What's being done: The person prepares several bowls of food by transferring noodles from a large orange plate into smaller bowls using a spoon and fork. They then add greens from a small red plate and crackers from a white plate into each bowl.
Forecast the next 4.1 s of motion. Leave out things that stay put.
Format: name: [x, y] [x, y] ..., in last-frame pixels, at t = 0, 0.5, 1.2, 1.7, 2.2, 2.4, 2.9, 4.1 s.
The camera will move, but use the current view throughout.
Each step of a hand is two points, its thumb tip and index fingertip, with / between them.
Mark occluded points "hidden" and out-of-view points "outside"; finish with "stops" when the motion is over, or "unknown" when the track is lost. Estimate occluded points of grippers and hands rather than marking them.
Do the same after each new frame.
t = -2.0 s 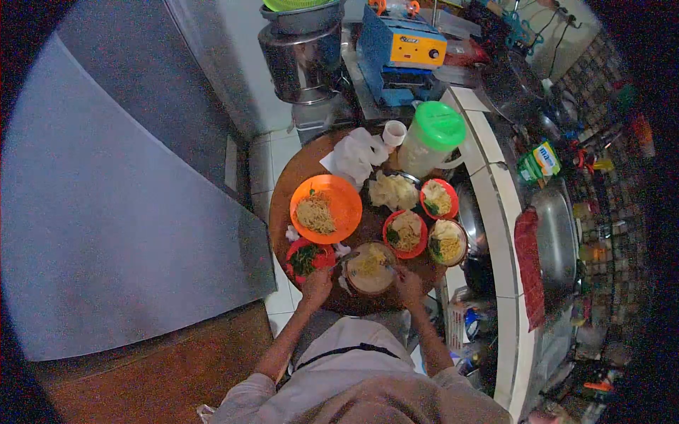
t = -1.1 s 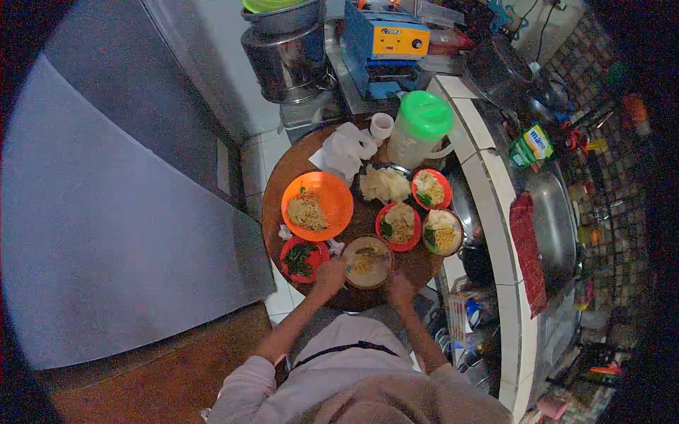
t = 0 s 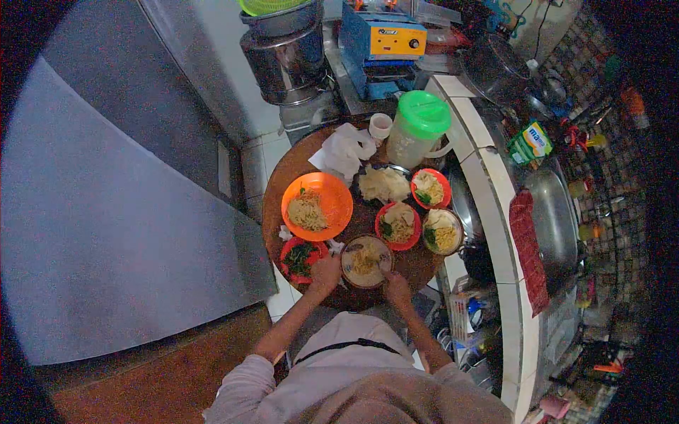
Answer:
metal spoon: [346, 251] [351, 254] [348, 254] [344, 253] [341, 253] [341, 254] [338, 252] [299, 224]
metal fork: [380, 268] [382, 266] [377, 263] [382, 264] [383, 266] [383, 261] [384, 263] [324, 202]
left hand: [336, 262]/[333, 261] [338, 265]/[336, 264] [333, 269]/[332, 265] [331, 270]/[332, 265] [328, 266]/[327, 262] [329, 271]/[327, 265] [325, 266]/[325, 260] [293, 242]/[289, 227]
right hand: [387, 284]/[386, 279] [392, 279]/[392, 272] [383, 276]/[383, 268] [389, 276]/[390, 272] [390, 277]/[392, 270] [391, 272]/[392, 265] [393, 270]/[396, 265] [337, 209]/[340, 207]

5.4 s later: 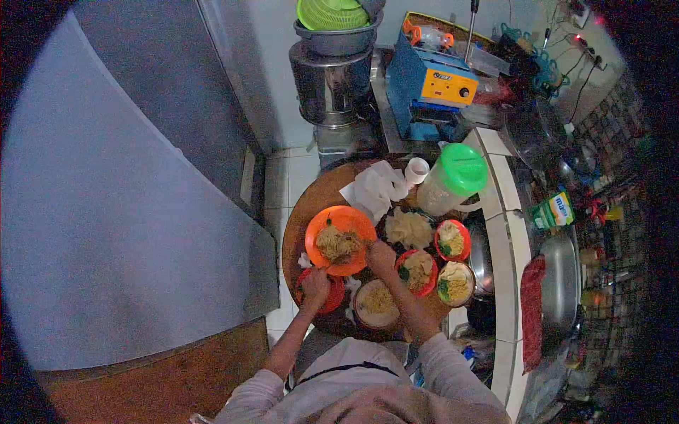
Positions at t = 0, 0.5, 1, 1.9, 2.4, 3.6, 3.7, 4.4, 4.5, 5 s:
metal spoon: [333, 262] [332, 260] [328, 256] [327, 256] [324, 256] [324, 252] [324, 252] [326, 257] [328, 255] [322, 250]
metal fork: [359, 241] [362, 245] [366, 236] [355, 254] [367, 255] [363, 256] [365, 253] [357, 255] stops
left hand: [323, 277]/[323, 268] [322, 273]/[322, 266] [319, 273]/[320, 262] [317, 270]/[318, 259] [314, 272]/[314, 264] [314, 266]/[314, 258] [313, 268]/[314, 259] [317, 272]/[317, 263] [317, 273]/[317, 263] [316, 269]/[315, 257]
right hand: [368, 252]/[368, 245] [370, 254]/[369, 244] [379, 251]/[377, 243] [370, 263]/[366, 257] [380, 262]/[377, 257] [373, 270]/[369, 257] [375, 265]/[373, 255] [358, 268]/[360, 265] [357, 266]/[358, 265] [358, 258]/[361, 253]

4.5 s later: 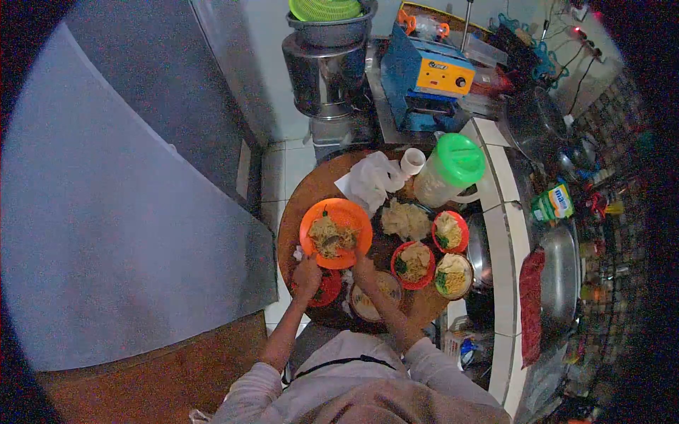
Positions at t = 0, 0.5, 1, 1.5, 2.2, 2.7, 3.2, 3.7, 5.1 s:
metal spoon: [324, 248] [317, 243] [321, 247] [326, 236] [324, 238] [326, 239] [355, 287] [358, 309] [355, 297]
metal fork: [351, 246] [350, 244] [353, 243] [357, 236] [360, 235] [365, 234] [395, 288] [389, 311] [399, 308]
left hand: [313, 266]/[313, 255] [311, 262]/[310, 249] [317, 258]/[315, 260] [314, 260]/[314, 246] [310, 263]/[310, 249] [311, 265]/[313, 252] [335, 307]/[340, 294] [340, 321]/[344, 314] [339, 312]/[341, 304]
right hand: [353, 258]/[354, 257] [353, 250]/[357, 245] [360, 246]/[358, 244] [365, 240]/[364, 237] [371, 242]/[369, 236] [377, 242]/[373, 236] [406, 299]/[404, 291] [395, 320]/[394, 314] [404, 320]/[408, 314]

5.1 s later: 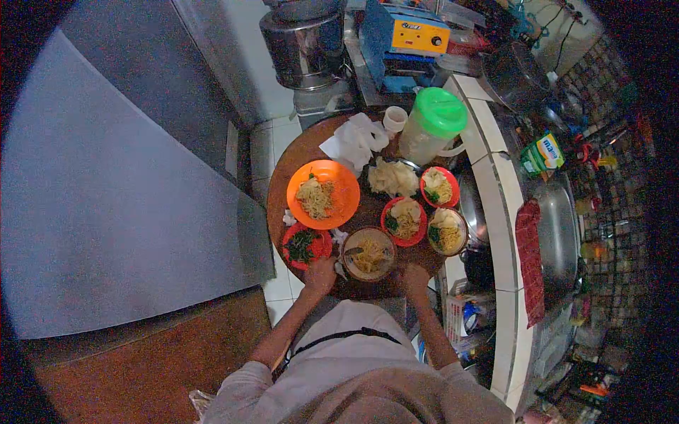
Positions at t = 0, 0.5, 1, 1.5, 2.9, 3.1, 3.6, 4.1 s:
metal spoon: [346, 254] [347, 255] [343, 252] [335, 250] [304, 211] [302, 210] [305, 211] [313, 209]
metal fork: [393, 265] [381, 271] [380, 265] [392, 264] [336, 200] [341, 202] [347, 198] [339, 207]
left hand: [331, 271]/[332, 262] [331, 271]/[332, 264] [327, 269]/[329, 259] [318, 268]/[325, 257] [294, 227]/[296, 219] [293, 225]/[295, 213] [295, 225]/[295, 220] [305, 222]/[303, 219]
right hand: [399, 277]/[403, 271] [386, 276]/[392, 274] [387, 273]/[386, 267] [402, 266]/[405, 262] [348, 212]/[346, 206] [351, 212]/[349, 206] [360, 210]/[357, 200] [346, 218]/[345, 209]

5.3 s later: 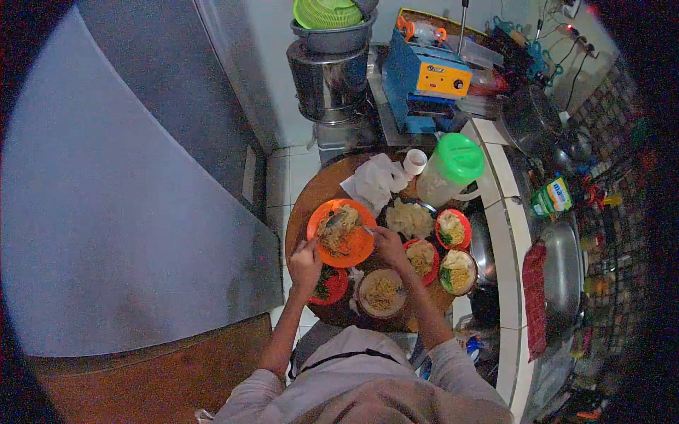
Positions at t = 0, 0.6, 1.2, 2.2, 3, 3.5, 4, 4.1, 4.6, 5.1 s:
metal spoon: [326, 228] [330, 213] [330, 213] [326, 245] [328, 238] [332, 234] [338, 221] [342, 222] [370, 278] [356, 283]
metal fork: [366, 228] [374, 214] [373, 217] [368, 223] [361, 241] [360, 236] [371, 224] [376, 226] [402, 287] [398, 295]
left hand: [314, 249]/[315, 241] [313, 241]/[313, 228] [313, 242]/[313, 228] [319, 257]/[317, 251] [318, 253]/[317, 247] [319, 252]/[319, 242] [321, 245]/[322, 233] [324, 247]/[326, 236] [351, 292]/[356, 279] [341, 297]/[342, 289]
right hand: [374, 236]/[372, 233] [385, 223]/[379, 217] [384, 225]/[380, 219] [376, 236]/[378, 230] [363, 243]/[369, 242] [370, 238]/[371, 236] [384, 228]/[382, 226] [391, 233]/[389, 229] [415, 293]/[414, 288] [400, 307]/[399, 295]

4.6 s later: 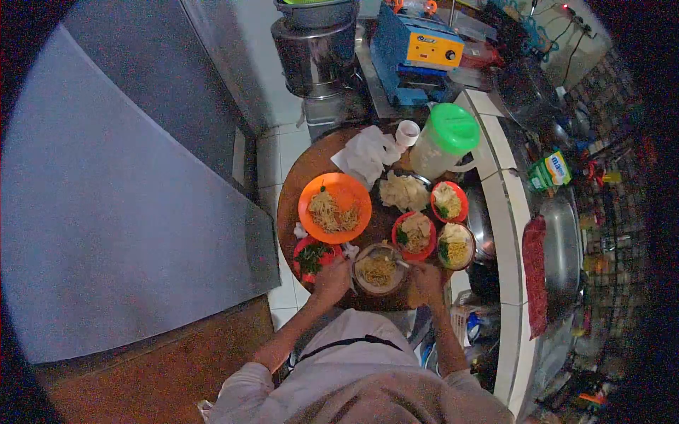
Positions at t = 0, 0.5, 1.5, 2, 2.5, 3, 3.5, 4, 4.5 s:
metal spoon: [365, 254] [351, 260] [346, 254] [335, 243] [321, 232] [331, 213] [333, 208] stops
metal fork: [399, 262] [395, 270] [389, 269] [379, 231] [356, 217] [353, 219] [355, 222] [357, 230] [350, 217]
left hand: [346, 269]/[351, 255] [337, 275]/[337, 267] [334, 265]/[334, 259] [321, 258]/[322, 250] [313, 249]/[313, 239] [323, 225]/[321, 225] [321, 219]/[319, 219] stops
right hand: [413, 268]/[411, 263] [398, 283]/[396, 271] [398, 280]/[402, 274] [386, 242]/[387, 232] [366, 229]/[359, 216] [366, 234]/[359, 220] [367, 240]/[360, 224] [372, 239]/[366, 231] [360, 224]/[357, 217]

